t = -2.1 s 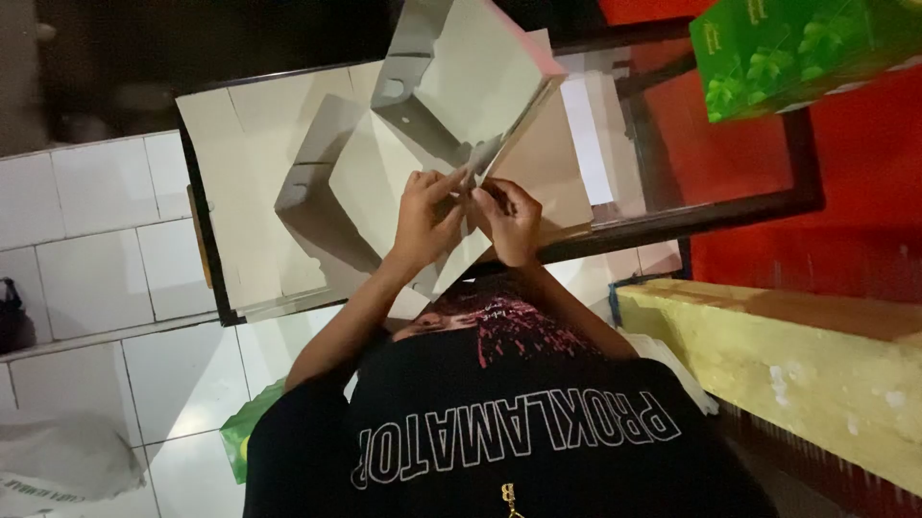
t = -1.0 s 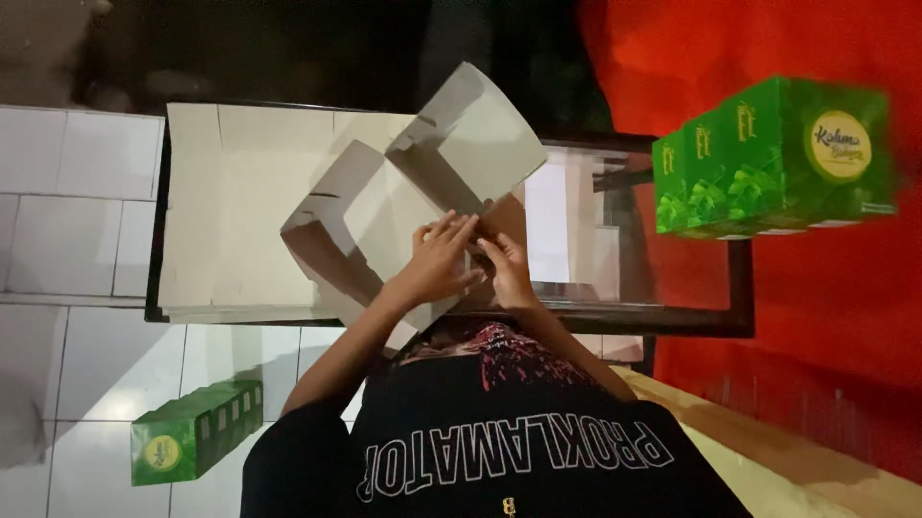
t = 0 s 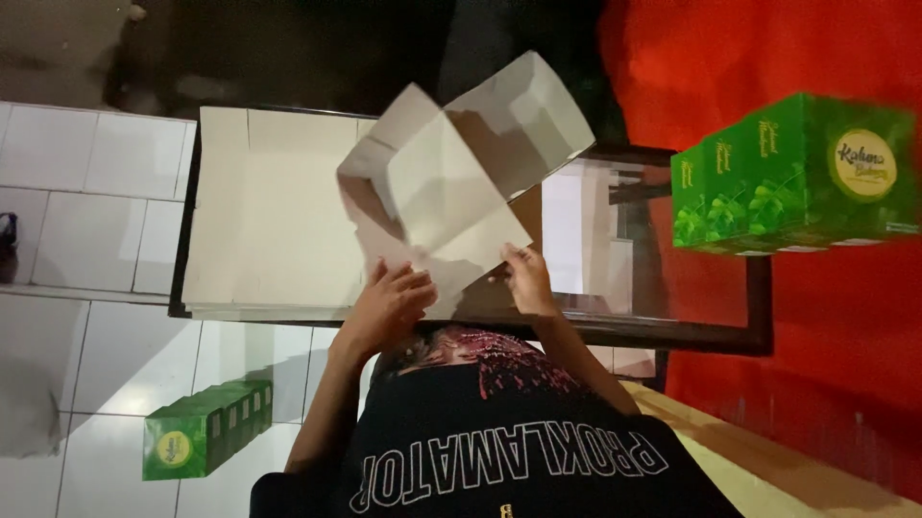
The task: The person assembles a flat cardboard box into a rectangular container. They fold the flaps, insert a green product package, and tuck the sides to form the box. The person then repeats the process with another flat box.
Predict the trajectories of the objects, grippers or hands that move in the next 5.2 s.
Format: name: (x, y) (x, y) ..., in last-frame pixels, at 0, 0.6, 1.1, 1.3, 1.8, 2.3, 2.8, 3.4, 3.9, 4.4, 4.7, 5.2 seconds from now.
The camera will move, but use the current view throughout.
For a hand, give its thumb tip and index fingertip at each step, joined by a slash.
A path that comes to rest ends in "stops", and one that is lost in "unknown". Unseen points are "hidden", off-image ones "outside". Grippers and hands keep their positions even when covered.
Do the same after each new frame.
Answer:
green Kaluna Bakery cardboard box: (458, 180) (479, 166) (503, 156) (505, 154) (508, 152) (504, 158) (506, 163) (507, 157) (505, 156) (496, 157) (470, 171) (405, 177)
left hand: (419, 314)/(432, 297) (439, 261)/(444, 254) (484, 287)/(492, 252) (482, 285)/(501, 261) (487, 292)/(490, 258) (485, 293)/(483, 258) (479, 292)/(484, 259) (490, 295)/(487, 247) (479, 287)/(490, 253) (465, 277)/(477, 262) (399, 267)/(402, 258) (324, 214)/(293, 213)
right hand: (506, 248)/(498, 248) (480, 279)/(475, 287) (508, 265)/(505, 263) (519, 261)/(513, 259) (507, 257)/(502, 255) (494, 266)/(491, 269) (493, 270)/(489, 271) (496, 266)/(490, 272) (495, 268)/(489, 269) (495, 257)/(492, 252) (561, 207)/(563, 180) (463, 292)/(466, 259)

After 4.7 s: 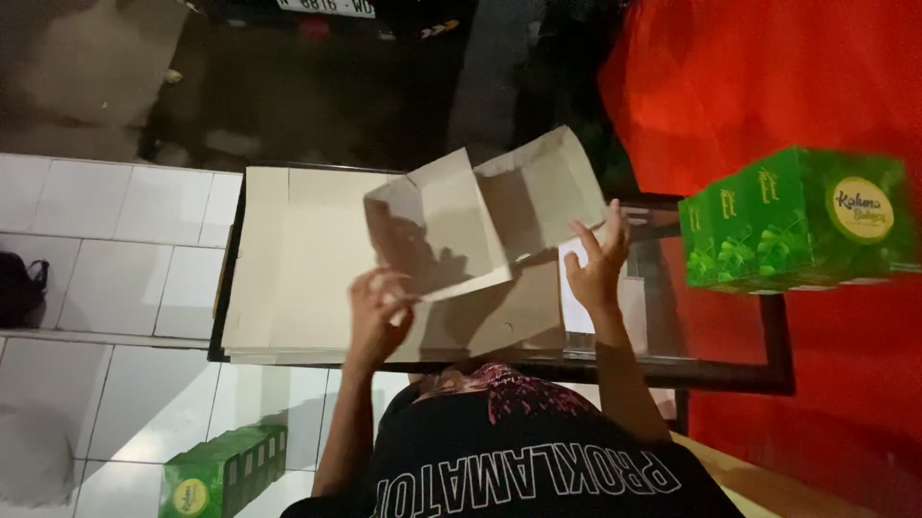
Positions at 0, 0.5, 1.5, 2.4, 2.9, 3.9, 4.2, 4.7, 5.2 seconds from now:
green Kaluna Bakery cardboard box: (483, 216) (420, 222) (497, 229) (470, 270) (477, 265) (475, 273) (475, 279) stops
left hand: (415, 308)/(418, 300) (344, 260)/(315, 258) (432, 230)/(441, 161) (407, 236)/(404, 206) (448, 280)/(420, 231) (450, 247)/(421, 208) (448, 254)/(419, 213) (437, 245)/(424, 216) (437, 248)/(422, 212)
right hand: (572, 248)/(572, 222) (478, 332)/(480, 299) (545, 243)/(581, 191) (542, 265)/(549, 237) (516, 300)/(531, 263) (515, 268)/(542, 242) (509, 280)/(540, 249) (498, 287)/(538, 249) (512, 279)/(535, 249)

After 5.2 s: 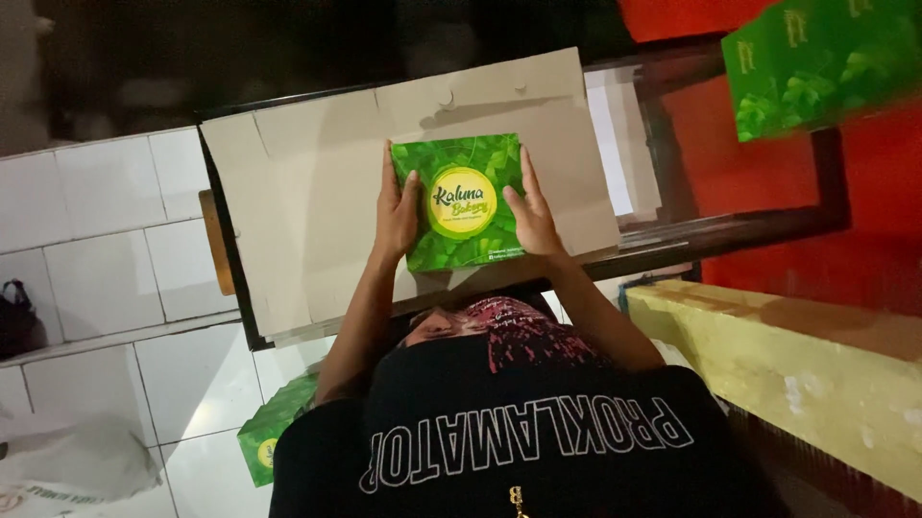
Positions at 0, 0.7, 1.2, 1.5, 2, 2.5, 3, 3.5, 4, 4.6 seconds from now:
green Kaluna Bakery cardboard box: (460, 201) (463, 199) (466, 205) (507, 205) (777, 176) outside outside outside outside (819, 30)
left hand: (414, 173)/(386, 136) (435, 272)/(402, 214) (431, 264)/(398, 216) (444, 261)/(413, 215) (585, 256)/(549, 199) (614, 236)/(573, 178) (828, 146)/(861, 13) (762, 103)/(741, 27) (755, 106)/(716, 38) (503, 187)/(449, 156)
right hand: (506, 187)/(525, 146) (478, 264)/(489, 206) (470, 256)/(483, 204) (483, 254)/(507, 209) (619, 238)/(626, 177) (788, 249)/(879, 174) (909, 109)/outside (850, 99)/(905, 49) (806, 98)/(817, 90) (858, 137)/(909, 86)

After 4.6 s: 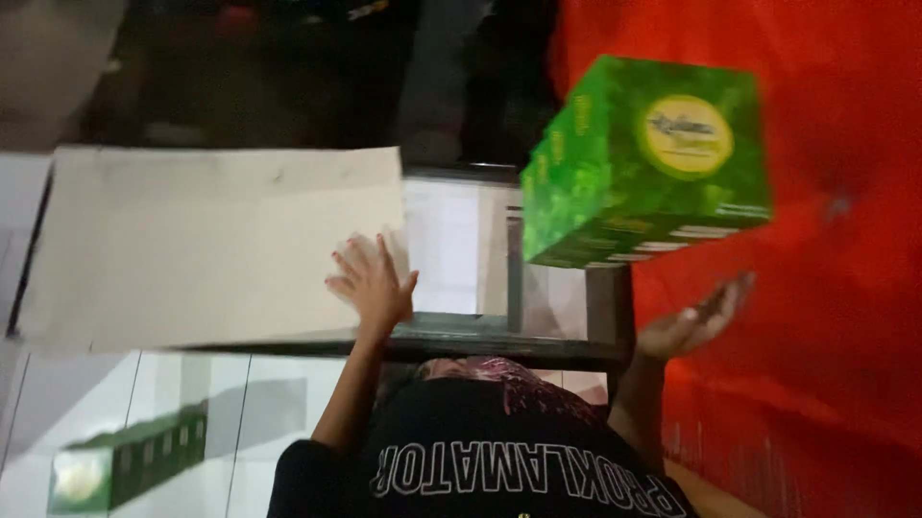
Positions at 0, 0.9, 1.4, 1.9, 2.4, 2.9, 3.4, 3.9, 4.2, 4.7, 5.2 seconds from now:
flat cardboard box blank with white back: (219, 248) (272, 232) (301, 241) (314, 251) (317, 269) (310, 273) (289, 266) (267, 260) (266, 254) (274, 254) (280, 252)
left hand: (421, 273)/(380, 232) (253, 262)/(195, 248) (117, 295)/(125, 302) (104, 313)/(98, 312) (163, 287)/(141, 282) (177, 278)/(119, 267) (209, 281)/(140, 248) (373, 292)/(372, 256) (376, 313)/(374, 258) (376, 286)/(375, 250) (391, 255)/(388, 222)
right hand: (691, 307)/(730, 277) (457, 276)/(480, 253) (484, 291)/(505, 259) (480, 310)/(506, 272) (455, 307)/(490, 282) (442, 296)/(462, 279) (362, 305)/(396, 262) (368, 293)/(389, 259) (384, 257)/(400, 231) (382, 230)/(410, 201) (396, 287)/(418, 257)

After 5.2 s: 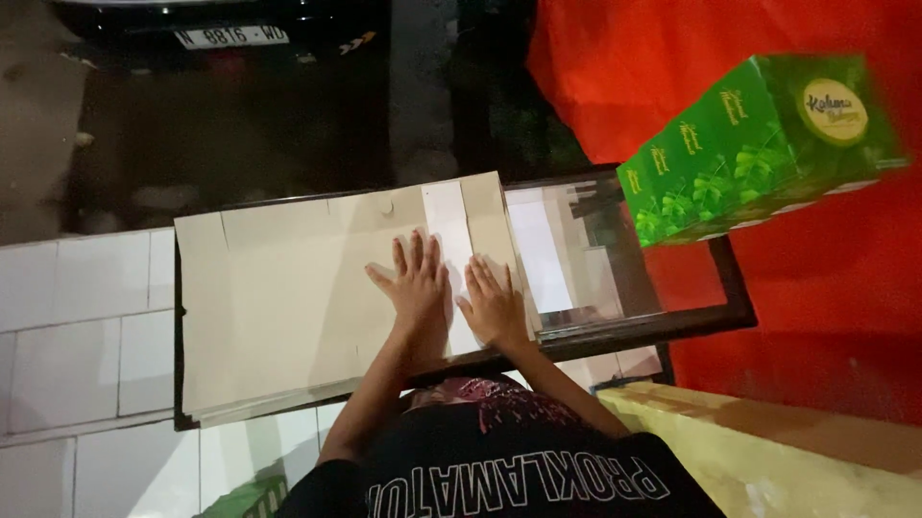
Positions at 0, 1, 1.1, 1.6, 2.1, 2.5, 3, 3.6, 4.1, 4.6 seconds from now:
flat cardboard box blank with white back: (334, 291) (348, 292) (348, 294) (348, 296) (347, 298) (347, 299) (358, 299) (330, 318) (327, 320) (331, 332)
left hand: (441, 268)/(431, 236) (475, 263)/(440, 225) (473, 264)/(440, 226) (465, 260)/(433, 229) (463, 262)/(431, 230) (469, 282)/(451, 266) (415, 270)/(426, 260) (301, 318)/(297, 298) (326, 334)/(270, 310) (330, 347)/(275, 322)
right hand: (456, 298)/(469, 263) (477, 293)/(485, 264) (481, 277)/(483, 253) (479, 235)/(477, 206) (491, 293)/(491, 262) (500, 338)/(503, 308) (457, 342)/(458, 309) (407, 384)/(399, 337) (395, 379)/(403, 328) (378, 304)/(398, 256)

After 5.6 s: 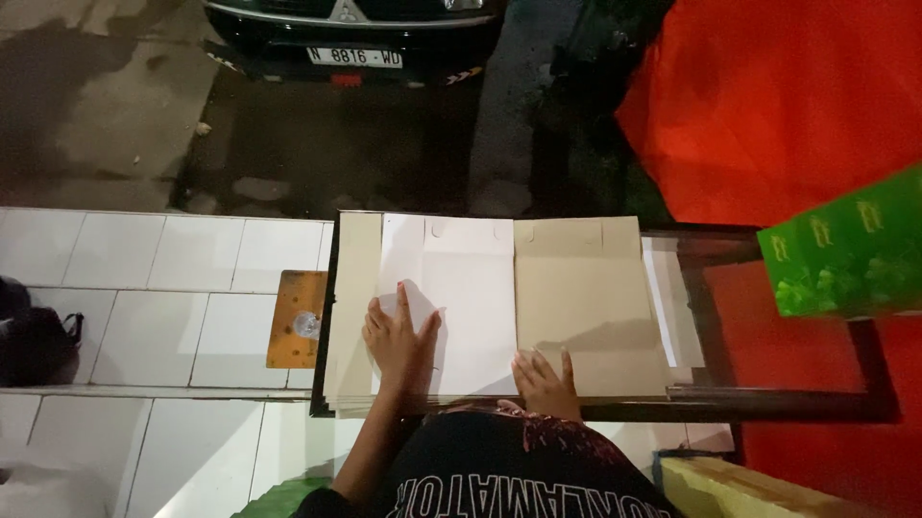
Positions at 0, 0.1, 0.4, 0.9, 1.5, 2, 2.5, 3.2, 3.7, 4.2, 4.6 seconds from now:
flat cardboard box blank with white back: (436, 307) (437, 306) (436, 311) (444, 313) (450, 313) (448, 317) (448, 318) (440, 313) (441, 303) (473, 267) (517, 291)
left hand: (437, 314)/(398, 285) (437, 315)/(399, 285) (439, 320)/(401, 288) (442, 325)/(402, 292) (441, 327)/(405, 295) (440, 324)/(403, 292) (439, 323)/(401, 291) (409, 315)/(366, 289) (431, 325)/(440, 323) (407, 284)/(442, 278) (477, 288)/(501, 291)
right hand: (499, 405)/(516, 358) (497, 401)/(517, 358) (499, 395)/(518, 356) (489, 342)/(514, 303) (493, 293)/(518, 255) (498, 325)/(520, 284) (495, 354)/(518, 316) (496, 367)/(513, 331) (512, 331)/(519, 317) (534, 328)/(537, 309) (548, 318)/(558, 295)

